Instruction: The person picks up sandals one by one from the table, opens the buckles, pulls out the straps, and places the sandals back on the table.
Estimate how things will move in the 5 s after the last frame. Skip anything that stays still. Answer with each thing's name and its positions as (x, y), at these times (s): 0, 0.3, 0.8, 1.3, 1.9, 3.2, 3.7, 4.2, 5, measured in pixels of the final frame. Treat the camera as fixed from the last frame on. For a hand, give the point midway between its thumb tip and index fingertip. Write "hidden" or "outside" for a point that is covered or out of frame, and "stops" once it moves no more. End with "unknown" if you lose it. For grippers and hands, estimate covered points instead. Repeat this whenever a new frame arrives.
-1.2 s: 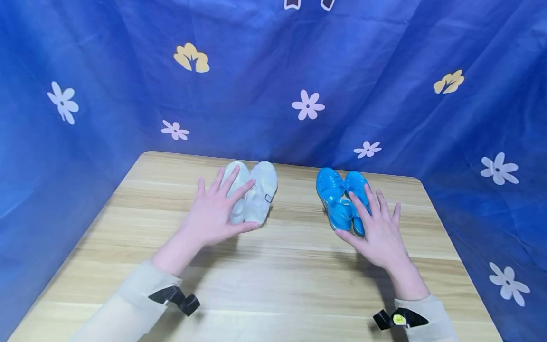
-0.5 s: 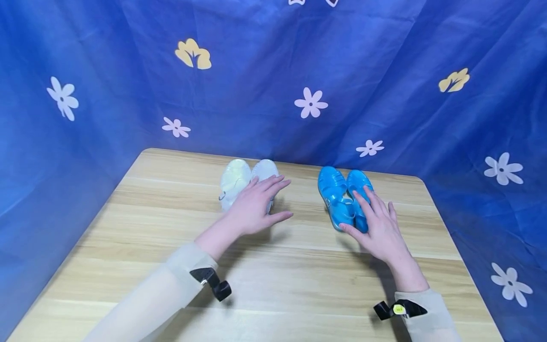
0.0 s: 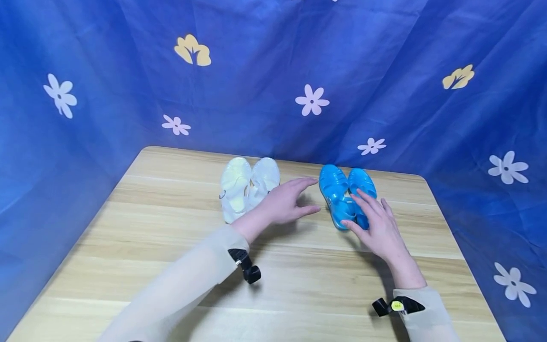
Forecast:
blue jelly sandal: (336, 195) (336, 195) (336, 195) (335, 195) (334, 196) (312, 214) (304, 222) (301, 226) (301, 227)
left hand: (304, 194) (318, 194) (321, 198) (316, 199) (313, 200) (287, 222) (279, 232) (275, 238) (275, 239)
right hand: (334, 210) (332, 211) (330, 216) (331, 217) (328, 218) (302, 246) (291, 258) (287, 263) (289, 251)

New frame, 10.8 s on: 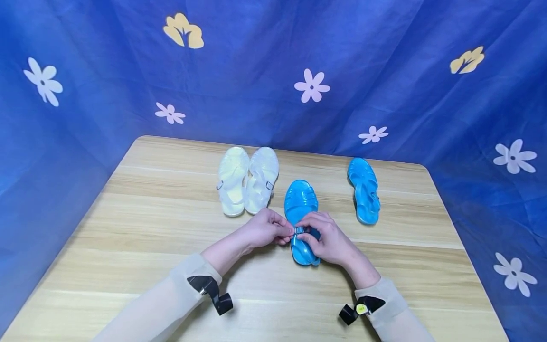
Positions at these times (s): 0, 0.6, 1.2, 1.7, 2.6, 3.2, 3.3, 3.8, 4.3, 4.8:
right hand: (281, 233) (283, 234) (286, 229) (294, 224) (286, 234) (287, 232) (288, 232) (289, 235) (286, 233) (287, 231)

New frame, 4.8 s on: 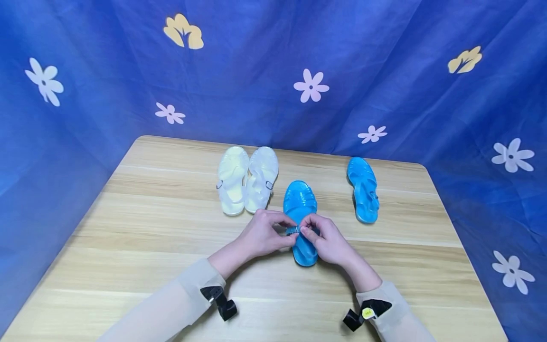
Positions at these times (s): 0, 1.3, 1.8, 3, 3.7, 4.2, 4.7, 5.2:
right hand: (286, 230) (286, 228) (283, 230) (295, 226) (296, 226) (301, 227) stops

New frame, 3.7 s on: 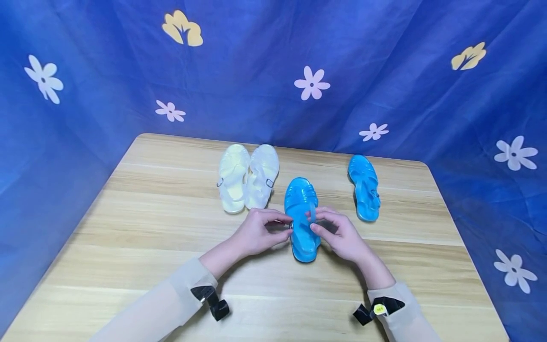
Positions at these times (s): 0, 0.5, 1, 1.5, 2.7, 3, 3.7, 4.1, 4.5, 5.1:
blue jelly sandal: (303, 218) (302, 218) (303, 218) (303, 217) (317, 190) (319, 186) (322, 182) stops
left hand: (278, 228) (278, 233) (281, 228) (284, 226) (296, 192) (298, 187) (298, 183) (300, 187) (324, 200) (356, 205)
right hand: (296, 225) (301, 225) (304, 230) (303, 227) (319, 194) (321, 189) (326, 186) (329, 194) (351, 189) (363, 190)

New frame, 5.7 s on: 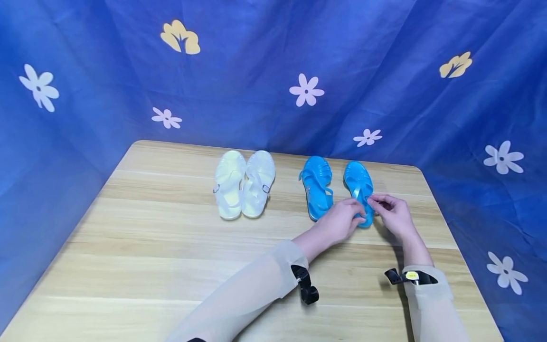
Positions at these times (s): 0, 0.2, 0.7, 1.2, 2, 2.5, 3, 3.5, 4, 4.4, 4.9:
blue jelly sandal: (360, 193) (360, 195) (356, 208) (352, 230) (352, 244) stops
left hand: (353, 218) (352, 220) (352, 240) (351, 268) (344, 260) (348, 253) (349, 259) stops
right hand: (356, 199) (355, 202) (355, 217) (351, 241) (352, 259) (354, 260) (358, 263) (356, 265) (356, 260) (354, 258) (352, 257)

